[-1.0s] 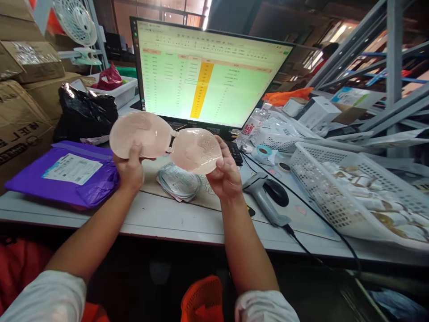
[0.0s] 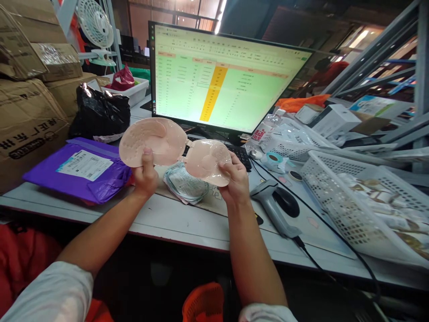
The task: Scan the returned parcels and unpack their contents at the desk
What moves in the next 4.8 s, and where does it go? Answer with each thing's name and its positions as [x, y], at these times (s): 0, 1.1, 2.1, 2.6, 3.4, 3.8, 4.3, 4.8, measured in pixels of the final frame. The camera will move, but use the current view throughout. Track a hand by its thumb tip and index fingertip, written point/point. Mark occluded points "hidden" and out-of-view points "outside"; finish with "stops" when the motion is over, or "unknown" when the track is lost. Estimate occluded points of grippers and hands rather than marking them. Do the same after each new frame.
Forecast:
beige adhesive bra: [180, 152] [231, 160] hidden hidden hidden hidden hidden hidden
clear round zip pouch: [186, 184] [190, 181] [187, 173] [187, 174] [175, 206] [171, 166] [174, 162] [176, 154]
left hand: [145, 150]/[142, 138] [189, 178]/[189, 168] [181, 166]/[174, 166] [179, 161]/[174, 152] [186, 183]/[190, 177] [169, 153]/[165, 153] [160, 148]/[158, 149] [155, 147]/[154, 148]
right hand: [219, 161]/[220, 151] [239, 158]/[245, 155] [176, 183]/[189, 168] unknown

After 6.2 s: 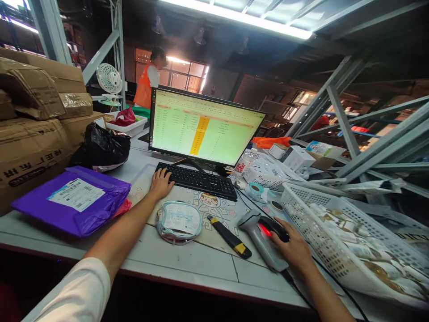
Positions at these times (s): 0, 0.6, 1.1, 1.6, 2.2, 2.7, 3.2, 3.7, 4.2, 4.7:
right hand: [270, 231]/[270, 218] [262, 227]/[262, 217] stops

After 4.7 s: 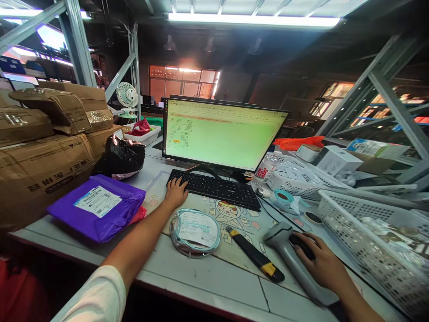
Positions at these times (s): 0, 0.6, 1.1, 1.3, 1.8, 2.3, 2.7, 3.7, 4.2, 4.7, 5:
purple mailer bag: [97, 207] [97, 207] [97, 207] [97, 207] [97, 207] [97, 207] [97, 207] hidden hidden [120, 165] [183, 237]
gray barcode scanner: [294, 261] [294, 261] [294, 261] [294, 261] [294, 261] [294, 261] [294, 261] [294, 261] [294, 261] [282, 246] [278, 245]

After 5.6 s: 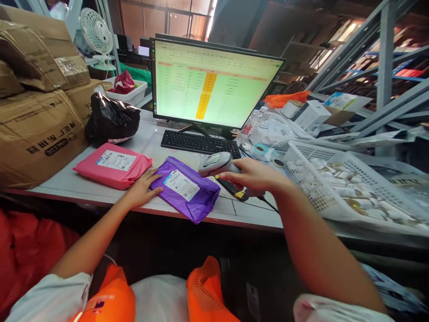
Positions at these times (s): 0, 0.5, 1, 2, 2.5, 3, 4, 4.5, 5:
purple mailer bag: [185, 189] [190, 190] [186, 189] [189, 194] [177, 188] [181, 196] [201, 199] [199, 202] [197, 203]
gray barcode scanner: [221, 165] [240, 166] hidden hidden [253, 184] stops
black and yellow utility knife: [231, 189] [231, 189] [231, 189] [231, 189] [237, 179] [174, 182] [237, 177] [226, 175] [226, 175]
left hand: [163, 189]/[162, 175] [166, 204]/[168, 180] [165, 198]/[168, 183] [159, 213]/[171, 201] [155, 159]/[155, 164] [156, 163]/[158, 173] [197, 199]/[196, 194] [194, 198]/[193, 199] [197, 201]/[201, 196]
right hand: [220, 181]/[225, 175] [235, 171]/[242, 174] [232, 157]/[231, 150] [218, 170]/[220, 161] [239, 183]/[237, 176] [181, 183]/[173, 180] [242, 182]/[239, 175] [205, 181]/[196, 172] [193, 182]/[188, 177]

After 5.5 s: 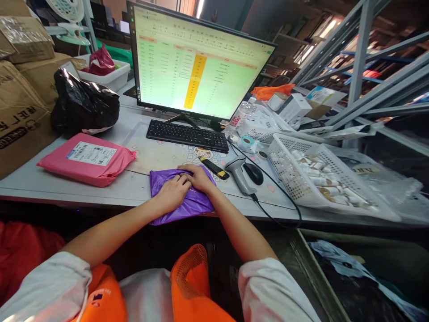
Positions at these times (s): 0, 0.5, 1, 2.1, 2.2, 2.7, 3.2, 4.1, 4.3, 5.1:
purple mailer bag: [182, 194] [181, 195] [181, 195] [163, 203] [161, 206] [167, 265] [169, 252] [216, 279] [217, 220] outside
flat beige product package: hidden hidden hidden [161, 181] [159, 182] [165, 213] [182, 222] [223, 256] [247, 266] [168, 172]
left hand: [187, 189]/[187, 188] [185, 191]/[182, 188] [185, 190]/[184, 190] [161, 225]/[162, 222] [154, 228]/[155, 227] [141, 213]/[141, 214] [181, 215]/[172, 212] [205, 256]/[201, 257] [200, 256]/[204, 264] [153, 163]/[153, 162]
right hand: [182, 174]/[176, 170] [181, 175]/[176, 170] [182, 176]/[176, 170] [166, 157]/[165, 157] [167, 156]/[167, 158] [160, 168]/[165, 179] [204, 190]/[202, 194] [250, 223]/[244, 233] [285, 210]/[284, 219] [317, 194]/[321, 187]

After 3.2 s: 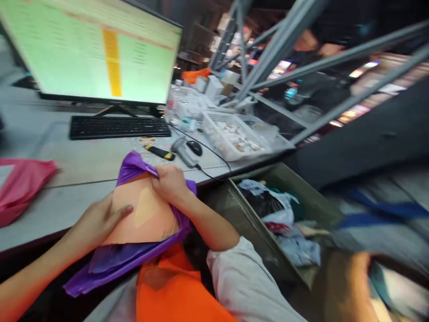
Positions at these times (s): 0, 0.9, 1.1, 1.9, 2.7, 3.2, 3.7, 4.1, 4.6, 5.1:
purple mailer bag: [133, 246] [176, 244] [172, 196] [286, 196] hidden hidden hidden hidden hidden hidden
gray barcode scanner: [184, 152] [184, 152] [184, 152] [184, 152] [179, 126] [164, 138] [182, 146] [182, 145] [184, 142] [183, 147]
flat beige product package: [139, 213] [181, 223] [196, 221] [115, 170] [118, 169] stops
left hand: [135, 206]/[127, 208] [165, 231]/[164, 234] [156, 233]/[163, 238] [89, 166]/[92, 165] [89, 166]/[96, 163] [90, 166]/[96, 164] [91, 167]/[97, 164] stops
right hand: [153, 175]/[154, 179] [189, 187]/[189, 197] [216, 168]/[218, 174] [234, 150]/[236, 144] [179, 141]/[185, 144] [168, 147]/[172, 147] [181, 152]/[185, 146] [180, 143]/[185, 141] [153, 134]/[152, 133] [183, 154]/[189, 152]

